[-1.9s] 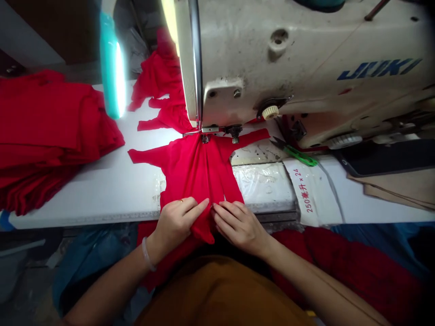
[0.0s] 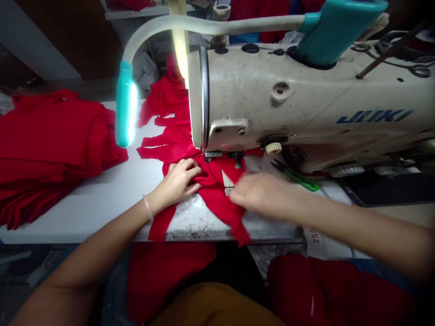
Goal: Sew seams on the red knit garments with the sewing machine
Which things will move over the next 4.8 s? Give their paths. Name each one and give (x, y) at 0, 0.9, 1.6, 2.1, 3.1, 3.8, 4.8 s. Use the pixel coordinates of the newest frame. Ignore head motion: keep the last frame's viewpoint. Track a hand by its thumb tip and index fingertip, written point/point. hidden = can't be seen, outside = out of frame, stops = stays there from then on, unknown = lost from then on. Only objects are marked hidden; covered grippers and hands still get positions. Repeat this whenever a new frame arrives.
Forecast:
red knit garment: (200, 177) (206, 194) (204, 190) (205, 190) (203, 182) (201, 174) (201, 172)
left hand: (199, 180)/(204, 173) (205, 198)/(199, 197) (207, 206)/(212, 202) (210, 208)/(215, 205) (199, 183)/(206, 178) (193, 155)/(199, 151) (206, 181)/(207, 172)
right hand: (230, 200)/(239, 212) (193, 249)/(197, 220) (206, 249)/(205, 226) (207, 249)/(204, 227) (205, 213)/(207, 194) (204, 193)/(203, 189) (217, 179)/(210, 166)

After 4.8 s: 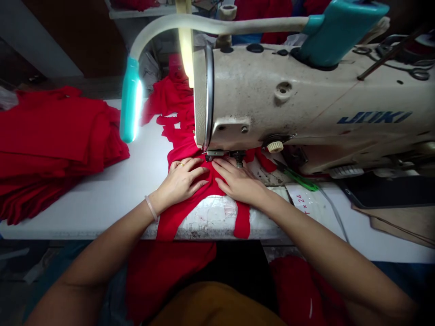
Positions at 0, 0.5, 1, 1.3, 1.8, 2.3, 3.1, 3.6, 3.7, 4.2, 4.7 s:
red knit garment: (203, 172) (205, 174) (204, 170) (180, 129) stops
red knit garment panel with straps: hidden hidden hidden hidden (66, 128) (173, 194) (160, 202) (157, 195) (159, 198) (207, 214) (205, 199)
left hand: (207, 181)/(208, 172) (205, 174)/(207, 169) (197, 174)/(197, 161) (194, 132)/(198, 123) (84, 141)/(74, 135) (185, 180)/(190, 180) unknown
right hand: (218, 179)/(212, 166) (362, 184)/(362, 171) (232, 200)/(229, 174) unknown

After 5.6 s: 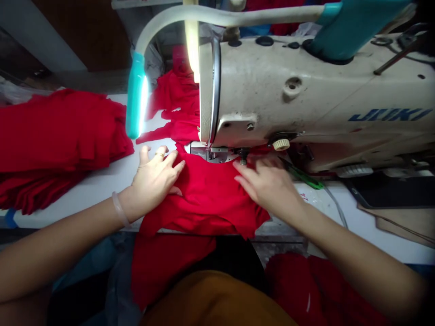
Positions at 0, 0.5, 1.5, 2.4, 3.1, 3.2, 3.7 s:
red knit garment panel with straps: (207, 195) (206, 194) (208, 194) (208, 194) (208, 194) (208, 194) (218, 193)
red knit fabric piece: hidden hidden (168, 264) (185, 266) (135, 256) (146, 210) (182, 184)
left hand: (179, 186)/(181, 163) (181, 201)/(195, 162) (174, 295)/(191, 273) (198, 247)/(199, 250) (145, 220)/(148, 220) (169, 178)/(170, 176) (209, 157)/(210, 156)
right hand: (237, 177)/(234, 167) (229, 213)/(241, 220) (213, 253)/(208, 252) (210, 262)/(218, 258) (186, 288)/(163, 286) (198, 240)/(181, 234) (223, 192)/(218, 193)

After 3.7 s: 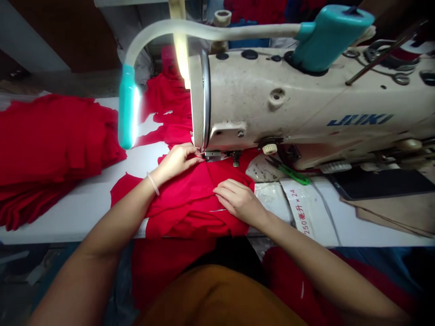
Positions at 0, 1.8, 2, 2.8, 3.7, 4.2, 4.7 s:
red knit garment panel with straps: (214, 195) (205, 178) (204, 178) (203, 180) (207, 192) (207, 192) (203, 185)
red knit fabric piece: (178, 188) (165, 166) (165, 166) (166, 167) (187, 200) (186, 201) (181, 181)
left hand: (204, 160)/(205, 158) (194, 164)/(202, 163) unknown
right hand: (219, 194)/(214, 195) (223, 164)/(225, 165) unknown

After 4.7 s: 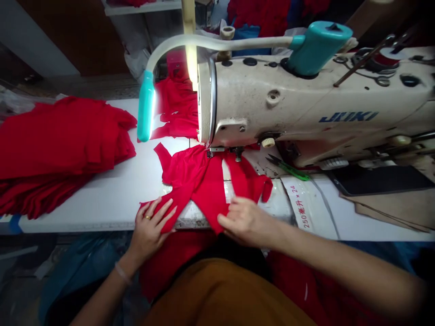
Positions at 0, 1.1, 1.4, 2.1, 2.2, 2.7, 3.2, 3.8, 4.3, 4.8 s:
red knit garment panel with straps: (207, 181) (207, 189) (209, 190) (211, 189) (212, 190) (212, 185) (211, 182) (215, 183) (210, 182) (211, 181)
red knit fabric piece: (187, 177) (192, 185) (193, 184) (196, 185) (196, 185) (195, 178) (190, 173) stops
left hand: (173, 222)/(174, 206) (194, 210)/(207, 198) (197, 212)/(212, 199) (200, 225)/(217, 216) (201, 225)/(218, 216) (195, 217)/(215, 204) (202, 191)/(211, 182) (199, 173)/(208, 167) (211, 197)/(210, 194) (211, 196)/(212, 193)
right hand: (220, 221)/(222, 222) (227, 228)/(223, 223) (228, 218)/(236, 218) (228, 227)/(219, 220) (228, 228)/(220, 220) (225, 219)/(221, 206) (246, 182)/(240, 184) (208, 239)/(216, 224) (211, 237)/(207, 221) (210, 235)/(205, 219)

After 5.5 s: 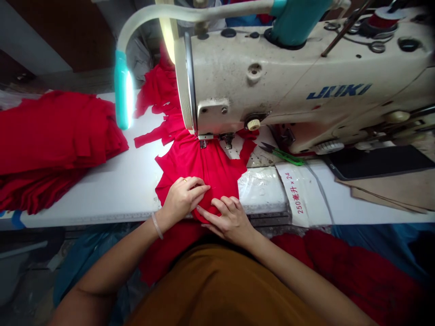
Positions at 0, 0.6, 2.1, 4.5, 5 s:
red knit garment panel with straps: (203, 170) (200, 168) (201, 158) (173, 118) (173, 118)
red knit fabric piece: (185, 163) (182, 157) (182, 143) hidden hidden
left hand: (206, 190)/(210, 187) (197, 175)/(204, 170) (205, 170)/(205, 160) (59, 133)/(57, 130) (38, 127)/(39, 125)
right hand: (204, 222)/(199, 209) (198, 209)/(201, 188) (212, 162)/(208, 150) unknown

